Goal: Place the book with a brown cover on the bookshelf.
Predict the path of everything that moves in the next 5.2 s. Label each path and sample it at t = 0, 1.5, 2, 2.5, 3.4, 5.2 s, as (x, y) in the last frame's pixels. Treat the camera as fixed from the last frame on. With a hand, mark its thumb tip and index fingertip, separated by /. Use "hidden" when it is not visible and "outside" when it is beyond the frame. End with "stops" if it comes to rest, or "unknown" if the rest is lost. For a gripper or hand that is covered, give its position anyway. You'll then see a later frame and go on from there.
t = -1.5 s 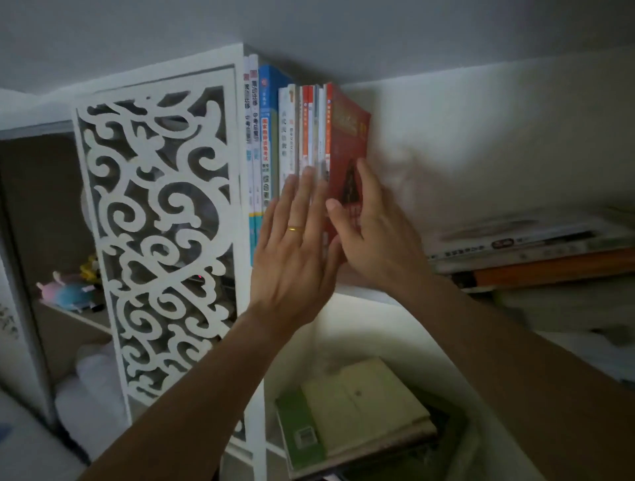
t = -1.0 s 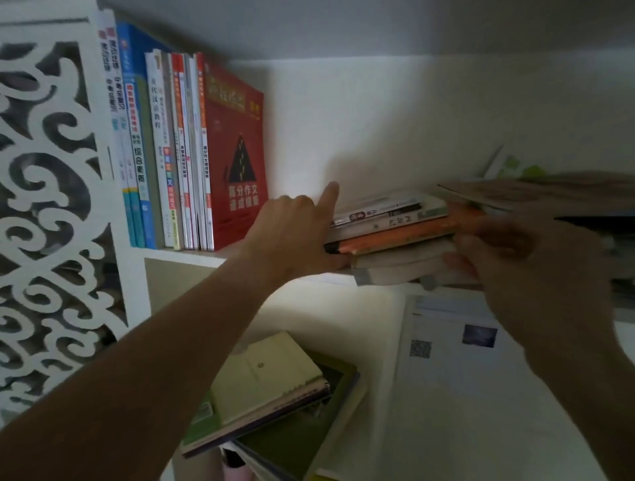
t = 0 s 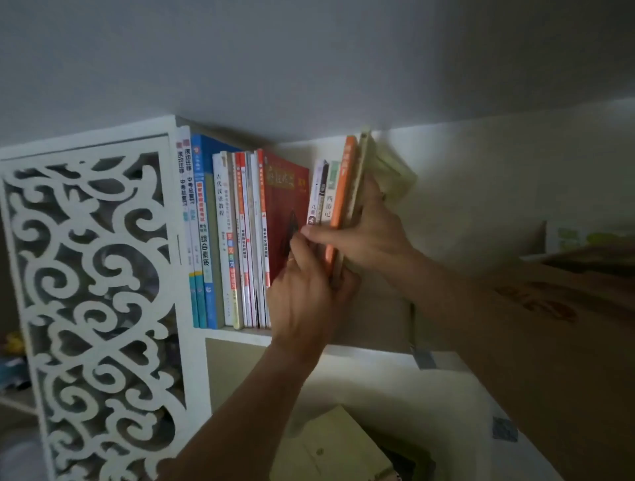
bunch of small books with white, orange and cream spines: (342, 203) (295, 240) stops
thin brown book: (566, 303) (566, 303) (506, 304) (464, 304) (357, 215) hidden
left hand: (349, 260)/(306, 242) (295, 283)/(280, 234) unknown
right hand: (295, 233)/(344, 171) (290, 292)/(300, 247) unknown

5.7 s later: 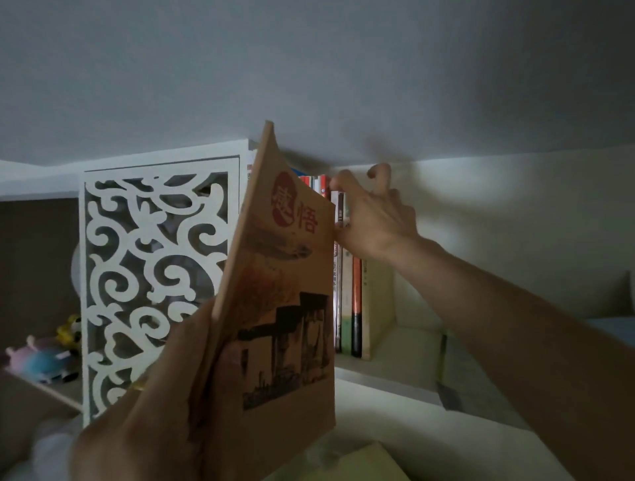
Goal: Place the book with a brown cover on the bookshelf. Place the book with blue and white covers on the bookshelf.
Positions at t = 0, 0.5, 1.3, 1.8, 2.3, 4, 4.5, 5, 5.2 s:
bunch of small books with white, orange and cream spines: (359, 278) (393, 287) (368, 279) (357, 276) (361, 263) stops
thin brown book: hidden (350, 250) (334, 260) (338, 287) (343, 319) hidden hidden hidden hidden
white magazine with illustrated couple and green spine: outside outside outside outside outside outside (577, 440) outside outside
right hand: (332, 227)/(336, 183) (377, 258)/(409, 178) (353, 241)/(391, 220) (350, 221)/(375, 225) (458, 317)/(468, 286) outside unknown

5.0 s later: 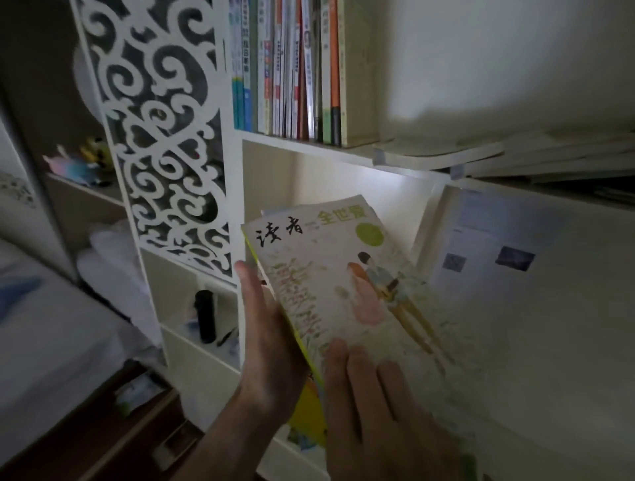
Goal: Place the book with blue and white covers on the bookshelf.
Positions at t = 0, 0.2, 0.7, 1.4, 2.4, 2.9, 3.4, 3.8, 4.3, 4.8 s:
blue book with umbrella cover: hidden (270, 407) (498, 465) outside (386, 470) (416, 362) hidden hidden hidden hidden
white magazine with illustrated couple and green spine: (352, 303) (315, 311) outside outside (402, 450) (419, 443) outside outside outside outside
stack of magazines with bird cover: hidden hidden (430, 437) (430, 437) outside outside outside outside outside hidden
left hand: (277, 258)/(324, 255) (304, 308)/(304, 288) outside outside (411, 428)/(387, 429) (435, 430)/(419, 411) outside outside outside outside
right hand: (344, 375)/(343, 369) (337, 370)/(350, 327) outside outside (438, 445)/(444, 436) (462, 421)/(454, 428) outside outside outside outside

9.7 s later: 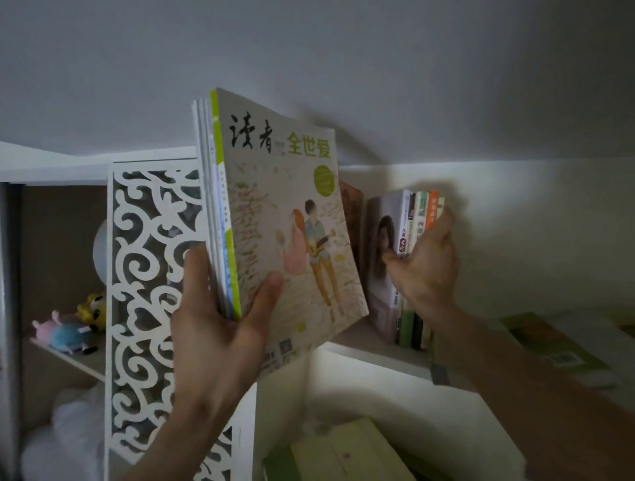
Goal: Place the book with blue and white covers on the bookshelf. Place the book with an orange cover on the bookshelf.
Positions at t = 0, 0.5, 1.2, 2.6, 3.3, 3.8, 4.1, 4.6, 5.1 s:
bunch of small books with white, orange and cream spines: (402, 268) (490, 278) (402, 260) (379, 269) (379, 259) stops
blue book with umbrella cover: (220, 213) (357, 218) (356, 228) (348, 196) (351, 256) stops
white magazine with illustrated couple and green spine: (288, 233) (391, 243) (365, 233) (355, 196) (356, 255) stops
stack of magazines with bird cover: (209, 208) (347, 213) (346, 228) (339, 196) (336, 252) stops
orange-and-white textbook bunched with two green books: (561, 349) (561, 349) (561, 349) (561, 349) (561, 349) (633, 374) (623, 356) (627, 339) (456, 267)
left hand: (276, 279)/(241, 261) (381, 268)/(347, 240) (375, 275)/(342, 257) (366, 263)/(353, 221) (457, 377)/(439, 328) (557, 401)/(532, 362) (599, 347)/(572, 330) outside/(604, 319) (460, 293)/(450, 276)
right hand: (389, 252)/(444, 209) (466, 235)/(535, 215) (377, 248)/(420, 213) (380, 256)/(389, 225) (561, 435)/(565, 388) outside outside outside (555, 268)/(521, 292)

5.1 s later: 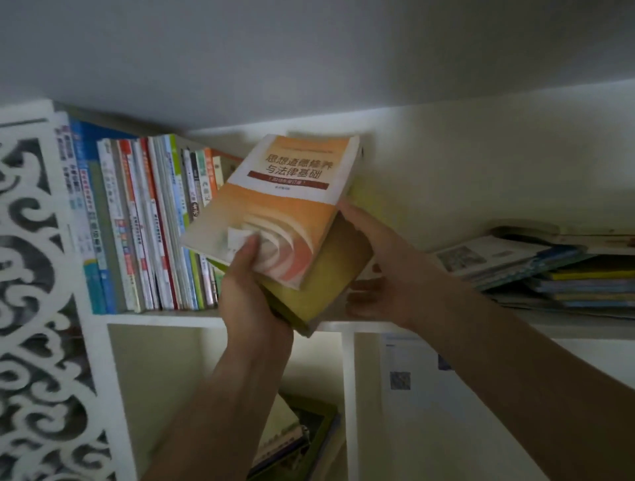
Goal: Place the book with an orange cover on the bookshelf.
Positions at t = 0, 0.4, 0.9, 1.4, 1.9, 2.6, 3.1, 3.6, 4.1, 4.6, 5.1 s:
orange-and-white textbook bunched with two green books: (283, 218) (323, 189) (331, 228) (290, 225) (260, 192) (251, 211) (277, 227) (277, 227) (277, 227) hidden hidden
bunch of white booklets with red title circles: (575, 238) (575, 238) (575, 238) (575, 238) (575, 238) (575, 238) (575, 238) (575, 238) outside hidden outside
left hand: (266, 240)/(267, 227) (274, 228)/(264, 218) (317, 231)/(280, 185) (286, 234)/(240, 194) (283, 225)/(249, 185) (270, 254)/(227, 211) (473, 296)/(443, 231) (503, 284)/(443, 252) outside/(628, 178) outside outside
right hand: (334, 203)/(335, 232) (360, 188)/(368, 179) (357, 226)/(345, 200) (308, 228)/(297, 209) (281, 220)/(275, 224) (266, 287)/(263, 272) (498, 279)/(510, 250) outside outside outside outside

